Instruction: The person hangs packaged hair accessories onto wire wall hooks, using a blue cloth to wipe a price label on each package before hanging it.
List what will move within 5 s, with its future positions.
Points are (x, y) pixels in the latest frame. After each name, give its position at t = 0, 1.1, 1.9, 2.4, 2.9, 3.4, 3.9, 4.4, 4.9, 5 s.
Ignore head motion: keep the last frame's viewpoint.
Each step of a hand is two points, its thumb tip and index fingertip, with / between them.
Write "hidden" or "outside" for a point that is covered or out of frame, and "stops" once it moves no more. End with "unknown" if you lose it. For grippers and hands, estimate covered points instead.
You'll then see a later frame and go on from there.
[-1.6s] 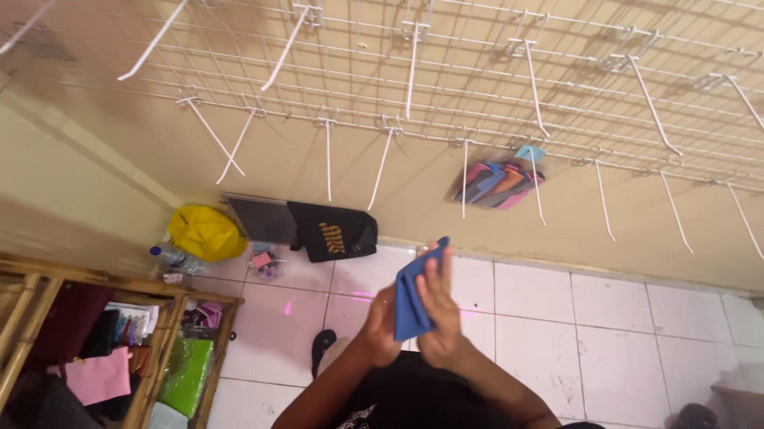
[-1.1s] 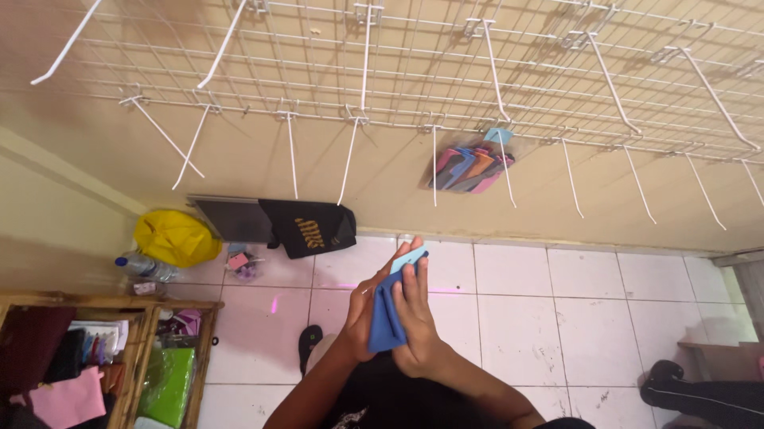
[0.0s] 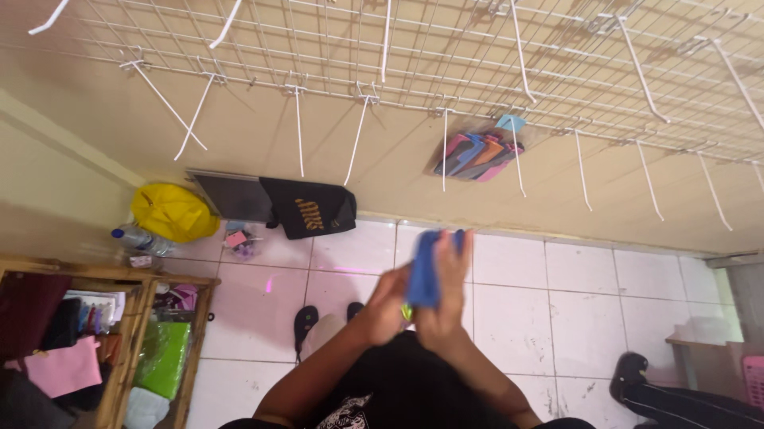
blue cloth: (426, 268) (349, 238) (234, 232) (286, 197) (274, 190) (260, 191) (282, 196) (281, 176) (258, 190) (283, 176)
packet of neon hair bands: (408, 300) (349, 289) (243, 216) (268, 220) (278, 202) (262, 205) (267, 191) (245, 207) (249, 205) (259, 225)
left hand: (406, 268)/(439, 244) (318, 275)/(336, 239) (226, 227)/(247, 203) (249, 183)/(285, 177) (254, 179)/(295, 174) (243, 177)/(288, 165) (240, 176)/(288, 152) (236, 168)/(285, 150) (226, 183)/(280, 163) (247, 189)/(298, 181)
right hand: (437, 276)/(453, 239) (350, 256)/(343, 206) (274, 241)/(223, 210) (301, 219)/(284, 173) (284, 210)/(275, 166) (270, 215)/(259, 167) (293, 214)/(274, 171) (282, 202)/(285, 155) (259, 212)/(254, 165) (275, 206)/(280, 158)

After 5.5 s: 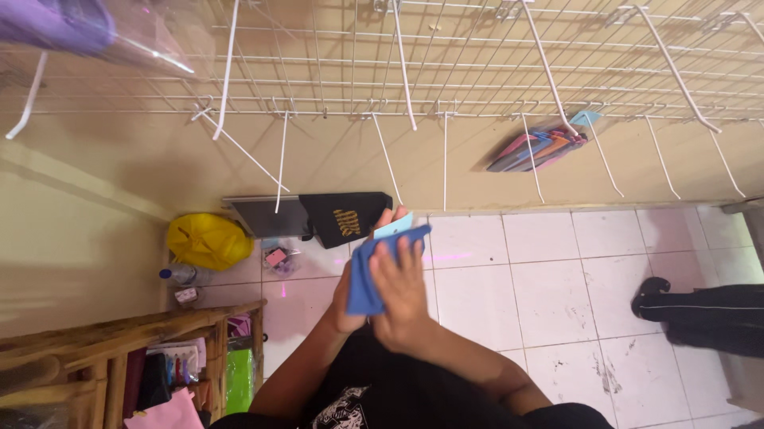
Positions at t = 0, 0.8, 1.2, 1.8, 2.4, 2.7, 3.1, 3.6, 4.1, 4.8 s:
blue cloth: (376, 269) (395, 275) (450, 272) (497, 281) (557, 286) (510, 311) (546, 329) (501, 322) (509, 315) (515, 321)
packet of neon hair bands: (384, 257) (411, 263) (449, 260) (492, 324) (504, 313) (517, 312) (491, 301) (509, 299) (520, 300) (522, 310)
left hand: (362, 258)/(393, 217) (389, 260)/(420, 221) (433, 260)/(455, 219) (479, 293)/(491, 250) (477, 290)/(488, 250) (503, 297)/(519, 262) (456, 277)/(475, 242) (458, 285)/(514, 253) (467, 304)/(521, 266) (466, 306)/(516, 265)
right hand: (386, 282)/(385, 247) (409, 294)/(396, 257) (456, 293)/(466, 250) (490, 310)/(504, 266) (563, 304)/(548, 281) (524, 335)/(525, 298) (571, 328)/(559, 306) (503, 348)/(492, 311) (510, 345)/(494, 309) (517, 344)/(493, 314)

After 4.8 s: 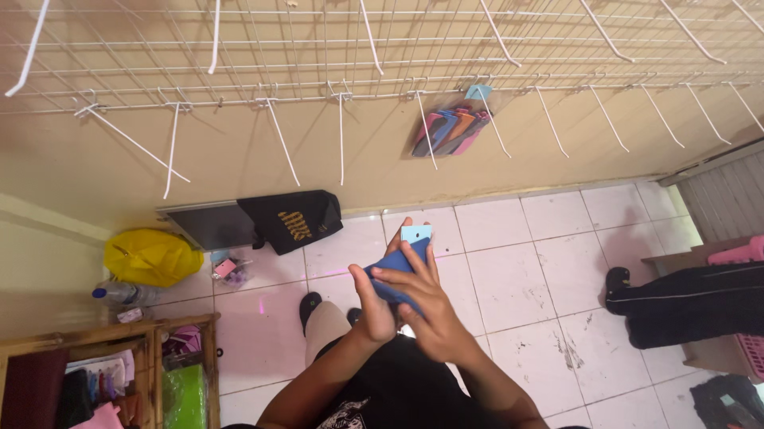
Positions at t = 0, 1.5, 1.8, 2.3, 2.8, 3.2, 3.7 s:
blue cloth: (400, 275) (486, 240) (379, 303) (468, 244) (371, 311) (430, 256) (412, 254)
packet of neon hair bands: (408, 265) (399, 274) (394, 254) (408, 270) (375, 247) (398, 273) (398, 294)
left hand: (346, 263)/(406, 224) (364, 243)/(394, 214) (357, 235)/(383, 202) (392, 258)/(413, 221) (330, 227)/(352, 189) (362, 238)/(381, 204) (355, 248)/(406, 217)
right hand: (401, 297)/(381, 272) (494, 255)/(488, 223) (391, 321)/(367, 306) (481, 252)/(470, 226) (379, 324)/(361, 313) (441, 278)/(431, 242) (408, 285)/(397, 248)

